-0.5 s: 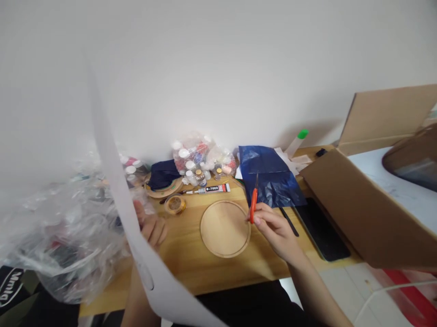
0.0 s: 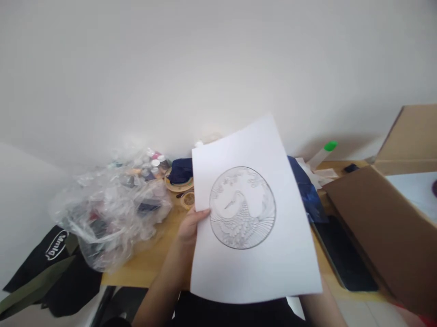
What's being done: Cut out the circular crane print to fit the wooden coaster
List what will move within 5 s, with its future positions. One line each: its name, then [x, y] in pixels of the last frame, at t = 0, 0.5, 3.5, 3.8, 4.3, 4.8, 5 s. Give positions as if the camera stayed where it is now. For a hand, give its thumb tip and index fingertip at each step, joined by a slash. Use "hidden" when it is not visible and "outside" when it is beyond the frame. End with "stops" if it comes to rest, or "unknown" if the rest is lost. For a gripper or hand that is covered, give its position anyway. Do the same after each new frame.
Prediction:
white paper sheet with circular crane print: [246, 209] [270, 225] [258, 197] [224, 155] [143, 111] [163, 107] [149, 102]
red-handled scissors: hidden hidden [303, 165] [336, 75] [268, 214] [263, 206] [254, 200]
left hand: [213, 211]/[214, 199] [233, 219]/[229, 203] [238, 219]/[243, 200] [219, 188]/[220, 202] [188, 153]/[202, 152] [193, 153]/[213, 165] [187, 152]/[214, 164]

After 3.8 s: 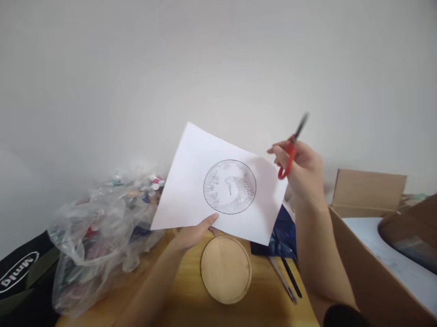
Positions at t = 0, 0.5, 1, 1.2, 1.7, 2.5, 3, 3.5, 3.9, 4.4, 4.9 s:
white paper sheet with circular crane print: [225, 186] [180, 150] [190, 148] [185, 145] [195, 145] [203, 150] stops
red-handled scissors: [291, 151] [259, 229] [255, 226] [248, 223] stops
left hand: [219, 213]/[218, 226] [205, 181]/[212, 182] [205, 181]/[218, 192] [204, 180]/[220, 191] [212, 184]/[232, 203] [225, 196]/[233, 215] stops
right hand: [273, 151]/[272, 153] [252, 235]/[242, 232] [241, 221]/[239, 228] [234, 222]/[238, 229] [230, 222]/[237, 229] [232, 223]/[240, 231] [232, 223]/[241, 233] [231, 222]/[238, 232] stops

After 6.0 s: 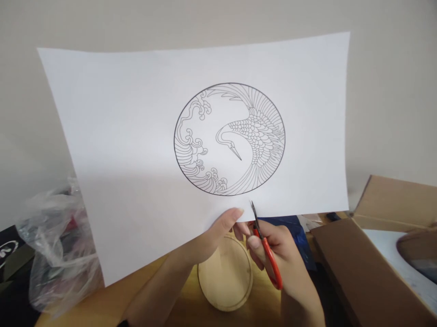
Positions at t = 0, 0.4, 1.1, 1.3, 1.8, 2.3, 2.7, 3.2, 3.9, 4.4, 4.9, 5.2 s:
white paper sheet with circular crane print: [217, 141] [220, 142] [219, 141] [218, 141] [216, 141] [217, 142] [216, 142] [207, 154] [207, 155] stops
left hand: [242, 207]/[247, 237] [241, 208]/[244, 239] [244, 211]/[245, 240] [244, 211]/[245, 239] [244, 212]/[241, 246] [245, 214]/[242, 245] [244, 216]/[240, 252] [246, 217]/[243, 254] [248, 213]/[240, 254] [247, 213]/[242, 255] stops
right hand: [244, 237]/[251, 250] [247, 236]/[254, 254] [248, 239]/[254, 255] [248, 238]/[253, 254] [249, 239]/[248, 255] [250, 241]/[250, 255] [250, 243]/[249, 257] [252, 242]/[256, 260] [251, 242]/[252, 260] stops

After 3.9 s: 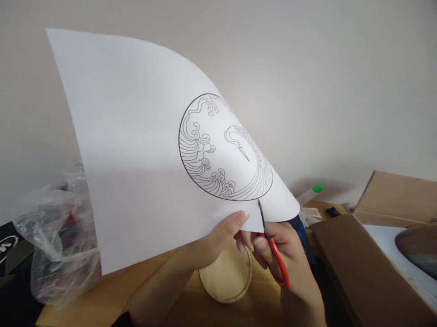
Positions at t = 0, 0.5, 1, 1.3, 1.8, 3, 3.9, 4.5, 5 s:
white paper sheet with circular crane print: [208, 150] [209, 154] [209, 154] [209, 153] [208, 152] [201, 154] [216, 200] [279, 234] [249, 213]
red-handled scissors: [270, 242] [270, 242] [269, 242] [270, 241] [271, 241] [351, 257] [416, 249] [428, 246] [381, 235]
left hand: [250, 210]/[241, 251] [249, 210]/[244, 252] [250, 209]/[243, 254] [252, 209]/[243, 255] [252, 209]/[245, 256] [235, 199]/[244, 234] unknown
right hand: [253, 239]/[253, 257] [253, 239]/[254, 258] [253, 239]/[254, 257] [253, 239]/[254, 256] [254, 238]/[254, 258] [417, 289]/[304, 250] outside/[382, 217] outside/[389, 215] [424, 230]/[363, 209]

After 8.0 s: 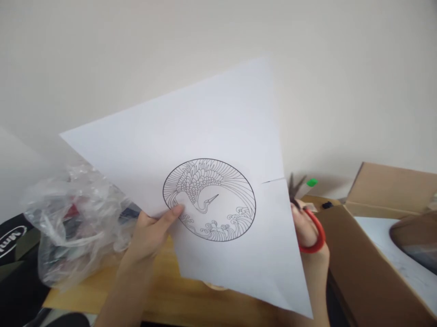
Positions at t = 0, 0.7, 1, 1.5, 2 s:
red-handled scissors: [301, 212] [296, 245] [295, 247] [293, 251] [286, 243]
left hand: [185, 204]/[176, 185] [185, 203]/[177, 187] [186, 207]/[180, 192] [186, 209]/[175, 190] [177, 203]/[165, 183]
right hand: [283, 207]/[264, 217] [256, 234]/[254, 227] [252, 223]/[255, 234] [255, 234]/[261, 239] [252, 245]/[252, 245]

